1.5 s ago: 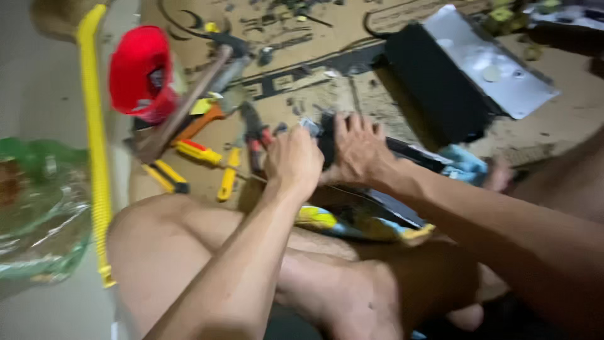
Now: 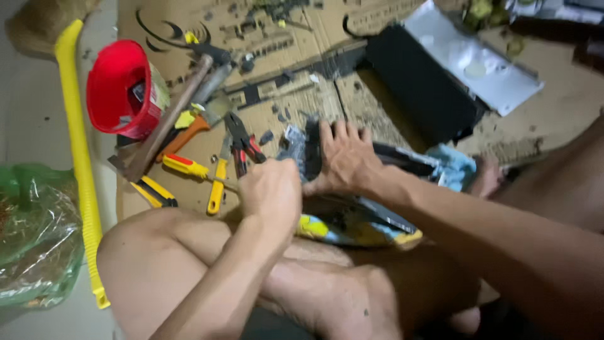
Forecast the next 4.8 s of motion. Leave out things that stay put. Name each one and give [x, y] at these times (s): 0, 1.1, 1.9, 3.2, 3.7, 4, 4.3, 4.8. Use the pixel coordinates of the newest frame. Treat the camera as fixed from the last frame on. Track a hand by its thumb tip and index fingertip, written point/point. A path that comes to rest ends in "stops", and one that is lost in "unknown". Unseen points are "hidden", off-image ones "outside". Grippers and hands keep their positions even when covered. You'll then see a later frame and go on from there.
open metal casing with gray residue: [370, 178] [369, 180] [362, 175] [360, 172] [363, 171] [369, 171] [357, 164] [361, 162]
small yellow-handled screwdriver: hidden hidden [282, 171] [287, 172] [292, 174] [295, 176] [297, 178] [297, 171]
left hand: [281, 176]/[284, 183] [293, 171]/[287, 175] [280, 174]/[283, 174] [282, 174]/[289, 179] [291, 175]/[290, 176] [296, 171]/[289, 173] [292, 189]/[298, 185] [295, 176]/[301, 170]
right hand: [296, 195]/[325, 125] [297, 197]/[325, 121] [302, 201]/[319, 122] [308, 195]/[315, 121] [308, 194]/[319, 120] [312, 195]/[322, 120] [334, 230]/[333, 170] [349, 196]/[319, 175]

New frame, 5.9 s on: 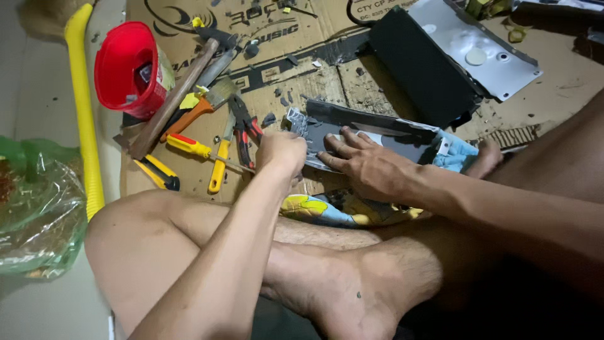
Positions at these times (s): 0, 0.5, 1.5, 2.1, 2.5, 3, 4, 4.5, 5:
open metal casing with gray residue: [362, 144] [364, 148] [359, 144] [362, 143] [361, 144] [364, 146] [338, 147] [332, 134] [336, 134]
small yellow-handled screwdriver: hidden hidden hidden hidden hidden hidden [285, 143] [341, 152] [349, 146]
left hand: [298, 148]/[302, 149] [303, 144]/[302, 147] [309, 156]/[313, 156] [312, 140]/[311, 142] [310, 133]/[315, 137] [300, 126]/[312, 128] [288, 153]/[285, 148] [339, 154]/[345, 150] [348, 150]/[351, 149]
right hand: [353, 172]/[316, 154] [352, 179]/[321, 156] [352, 174]/[316, 156] [351, 176]/[318, 157] [352, 175]/[320, 158] [350, 178]/[324, 157] [370, 133]/[376, 131] [351, 160]/[364, 164] [362, 172]/[375, 171]

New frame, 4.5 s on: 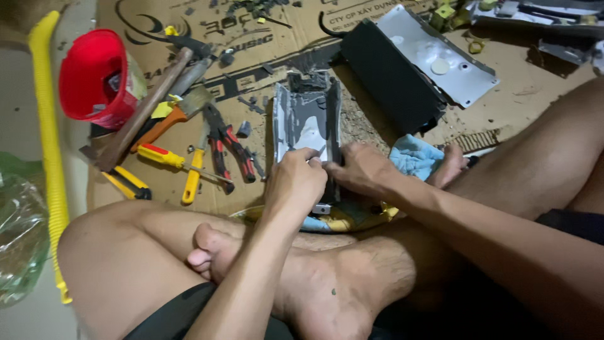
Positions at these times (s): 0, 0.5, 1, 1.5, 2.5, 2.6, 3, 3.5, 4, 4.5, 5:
open metal casing with gray residue: [308, 140] [312, 140] [311, 142] [310, 138] [310, 138] [311, 137] [313, 135] [315, 150] [315, 145] [314, 147] [322, 139]
small yellow-handled screwdriver: [315, 158] [322, 151] [323, 150] [324, 148] [319, 151] [320, 148] [324, 144] [325, 141] [325, 138] [322, 173] [306, 164]
left hand: [313, 159]/[319, 156] [321, 156]/[325, 154] [332, 104]/[335, 105] [317, 149]/[321, 149] [315, 148]/[323, 146] [316, 144]/[324, 142] [321, 143]/[327, 145] [329, 120]/[338, 117] [326, 145]/[332, 146] [317, 188]/[324, 183] [302, 184]/[306, 173]
right hand: [326, 166]/[340, 169] [338, 177]/[351, 176] [329, 171]/[347, 172] [332, 165]/[347, 171] [329, 167]/[347, 171] [329, 171]/[349, 174] [332, 168]/[353, 173] [330, 180]/[346, 184] [333, 177]/[349, 181] [337, 152]/[348, 155] [335, 155]/[342, 141]

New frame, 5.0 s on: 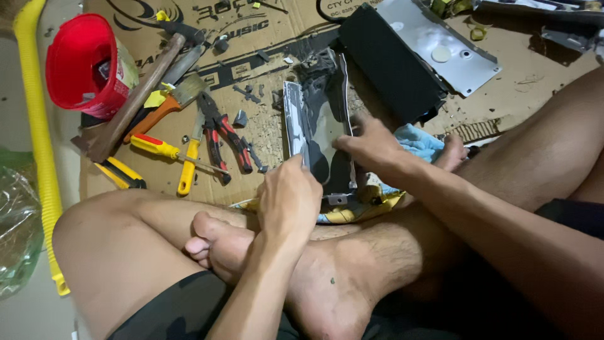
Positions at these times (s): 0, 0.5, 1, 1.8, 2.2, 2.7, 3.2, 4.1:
small yellow-handled screwdriver: [304, 154] hidden hidden [309, 150] [312, 150] [306, 148] [305, 139] [317, 136]
left hand: [300, 174]/[304, 163] [310, 138]/[311, 136] [302, 129]/[302, 132] [306, 160]/[306, 155] [310, 159]/[312, 156] [303, 156]/[305, 154] [308, 151]/[311, 147] [319, 142]/[317, 139]
right hand: [333, 144]/[340, 130] [334, 145]/[343, 134] [338, 156]/[341, 154] [325, 153]/[343, 142] [325, 151]/[344, 149] [322, 154]/[343, 144] stops

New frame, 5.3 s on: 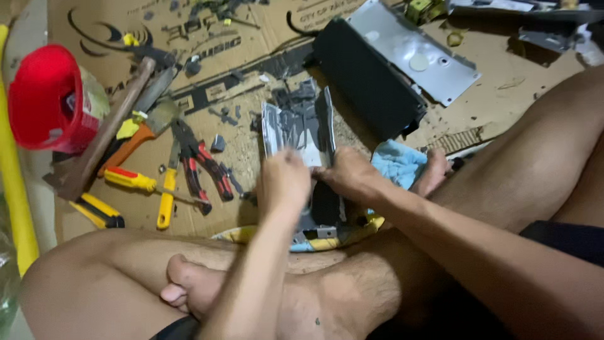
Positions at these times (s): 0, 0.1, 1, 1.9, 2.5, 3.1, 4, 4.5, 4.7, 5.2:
small yellow-handled screwdriver: [287, 148] [287, 147] [284, 136] [284, 135] [287, 134] [283, 147] [289, 144] hidden hidden hidden
left hand: [295, 160]/[303, 163] [288, 133]/[294, 137] [293, 148]/[296, 146] [295, 146]/[299, 143] [295, 143]/[298, 140] [285, 148]/[288, 148] [289, 149]/[295, 147] [288, 150]/[294, 146] [290, 138]/[293, 134] [287, 137]/[289, 135]

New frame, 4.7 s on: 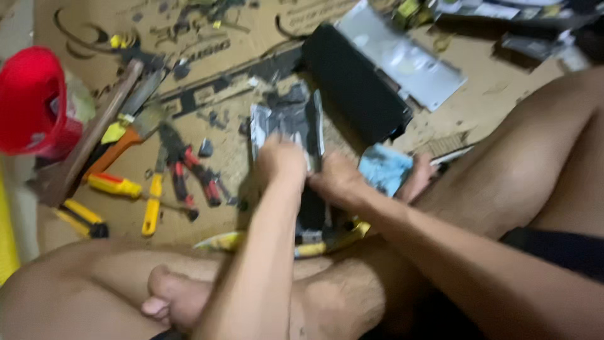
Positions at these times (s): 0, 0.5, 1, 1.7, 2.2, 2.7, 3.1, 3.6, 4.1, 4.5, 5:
open metal casing with gray residue: [294, 159] [296, 163] [297, 159] [291, 161] [309, 149] [305, 150] [308, 158] [298, 153] stops
small yellow-handled screwdriver: hidden hidden [276, 131] [276, 147] [275, 161] [274, 169] [273, 175] [275, 160] [276, 156] [277, 164] [275, 167]
left hand: [284, 142]/[286, 137] [281, 141]/[282, 138] [278, 136]/[284, 139] [282, 146]/[289, 151] [276, 166]/[278, 156] [282, 126]/[284, 122] [274, 178]/[282, 176] [272, 172]/[274, 157] [274, 168]/[275, 154] [276, 175]/[271, 159] [273, 176]/[272, 158]
right hand: [309, 171]/[319, 172] [303, 175]/[314, 171] [302, 173]/[317, 171] [298, 176]/[311, 173] [331, 150]/[337, 133] [328, 148]/[331, 131] [324, 165]/[336, 151] [322, 179]/[323, 145] stops

